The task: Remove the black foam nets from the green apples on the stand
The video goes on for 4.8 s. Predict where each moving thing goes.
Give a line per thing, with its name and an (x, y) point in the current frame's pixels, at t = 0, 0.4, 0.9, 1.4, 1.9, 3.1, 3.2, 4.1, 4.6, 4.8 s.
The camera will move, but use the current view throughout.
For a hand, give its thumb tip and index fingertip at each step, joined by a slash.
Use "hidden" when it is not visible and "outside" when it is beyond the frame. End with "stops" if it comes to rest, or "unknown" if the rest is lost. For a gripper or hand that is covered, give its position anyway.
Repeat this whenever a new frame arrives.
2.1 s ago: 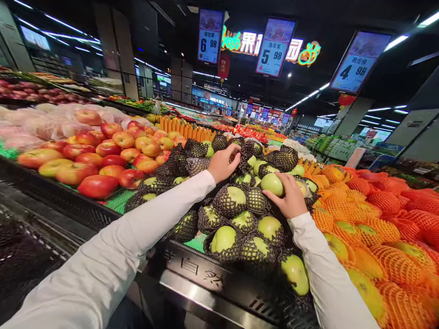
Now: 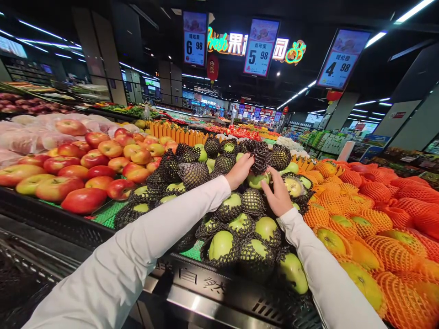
green apple: (259, 180) (257, 182) (257, 182) (257, 182) (267, 182) (269, 187) (270, 187) (275, 186) (279, 187) (280, 187)
black foam net: (259, 156) (269, 168) (263, 171) (261, 175) (268, 181) (271, 184) (271, 185) (274, 182) (276, 184) (276, 184)
left hand: (262, 156)/(264, 159) (274, 177)/(270, 167) (253, 152)/(256, 160) (252, 165)/(247, 163) (259, 175)/(258, 173) (262, 174)/(267, 174) (262, 173)/(266, 172) (267, 173)/(269, 169) (266, 172)/(266, 166) (269, 173)/(267, 170)
right hand: (264, 180)/(265, 167) (282, 173)/(282, 172) (278, 174)/(276, 172) (277, 180)/(268, 175) (281, 174)/(280, 174) (291, 174)/(293, 170) (289, 174)/(293, 172) (270, 181)/(273, 174) (279, 179)/(281, 176) (280, 179)/(283, 176)

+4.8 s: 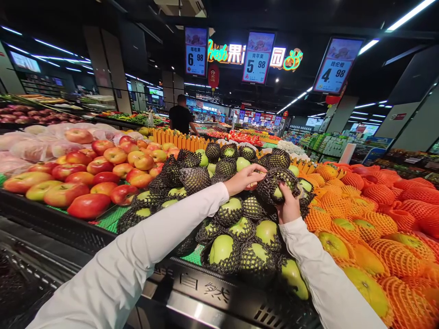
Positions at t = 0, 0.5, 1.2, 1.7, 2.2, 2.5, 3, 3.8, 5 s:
green apple: (276, 189) (276, 189) (273, 188) (260, 170) (259, 169) (229, 133) (213, 154) hidden hidden
black foam net: (276, 187) (276, 188) (273, 188) (262, 171) (262, 170) (230, 134) (213, 155) hidden hidden
left hand: (268, 176)/(266, 173) (260, 185)/(263, 184) (268, 207)/(282, 172) (267, 179)/(253, 154) (266, 179)/(256, 155) (240, 142)/(224, 130) (217, 169)/(208, 155) (248, 175)/(248, 159) (247, 169)/(248, 156)
right hand: (279, 182)/(282, 179) (282, 180)/(278, 178) (269, 184)/(280, 176) (275, 183)/(291, 169) (267, 186)/(281, 170) (252, 202)/(252, 192) (251, 203)/(251, 192) (252, 204)/(252, 193) (260, 188)/(279, 169)

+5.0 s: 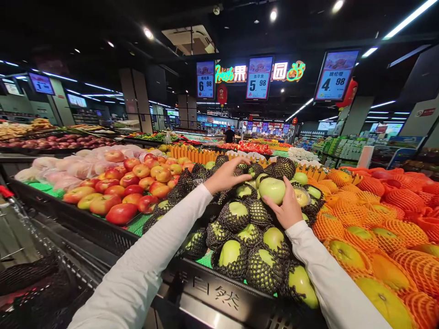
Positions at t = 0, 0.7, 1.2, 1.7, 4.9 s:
black foam net: hidden (207, 191) (213, 197) (209, 190) (159, 152)
left hand: (250, 178)/(251, 166) (218, 182)/(216, 181) (226, 200)/(226, 193) (220, 177)/(218, 175) (175, 166)/(176, 164)
right hand: (265, 196)/(283, 177) (265, 198)/(280, 183) (263, 201)/(276, 184) (264, 201)/(277, 185) (263, 203)/(272, 184)

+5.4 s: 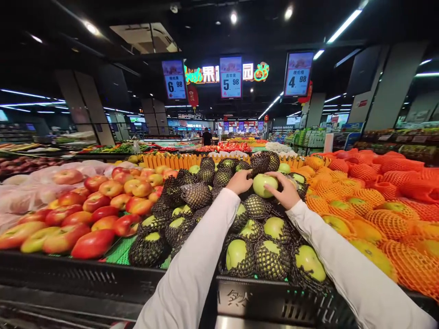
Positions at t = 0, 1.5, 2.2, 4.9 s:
black foam net: (258, 164) (276, 168) (286, 173) hidden
left hand: (251, 179)/(255, 178) (269, 180)/(266, 169) (275, 178)/(265, 173) unknown
right hand: (265, 186)/(266, 176) (276, 178)/(282, 178) (301, 168)/(281, 164) unknown

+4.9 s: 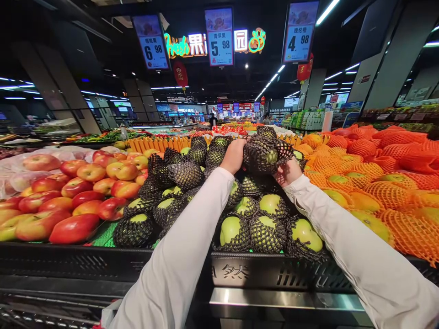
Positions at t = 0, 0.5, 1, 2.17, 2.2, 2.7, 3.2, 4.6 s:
green apple: hidden (257, 159) (271, 152) (262, 150) (261, 150) (267, 152) (275, 149) (222, 149)
black foam net: hidden (258, 156) (275, 147) (263, 149) (263, 149) (267, 152) (275, 149) (223, 148)

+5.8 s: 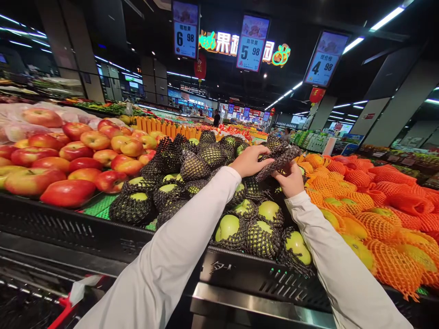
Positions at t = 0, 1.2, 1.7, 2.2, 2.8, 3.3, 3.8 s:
black foam net: (278, 161) (296, 163) (298, 162) (298, 162) (299, 162) (297, 162) (302, 151)
green apple in black net: hidden (263, 162) (249, 147) (216, 134) (215, 135) hidden hidden
green apple in black net: hidden hidden (271, 147) (271, 147) (271, 150) (218, 112) (197, 135)
left hand: (273, 160)/(272, 157) (270, 168)/(257, 154) (258, 152)/(244, 134) (225, 137)/(209, 127) (273, 164)/(259, 150) (220, 117)/(205, 109) (198, 131)/(180, 129)
right hand: (267, 172)/(278, 160) (301, 156)/(309, 168) (304, 155)/(312, 167) (304, 155)/(312, 168) (306, 155)/(313, 167) (303, 155)/(311, 167) (315, 152)/(311, 161)

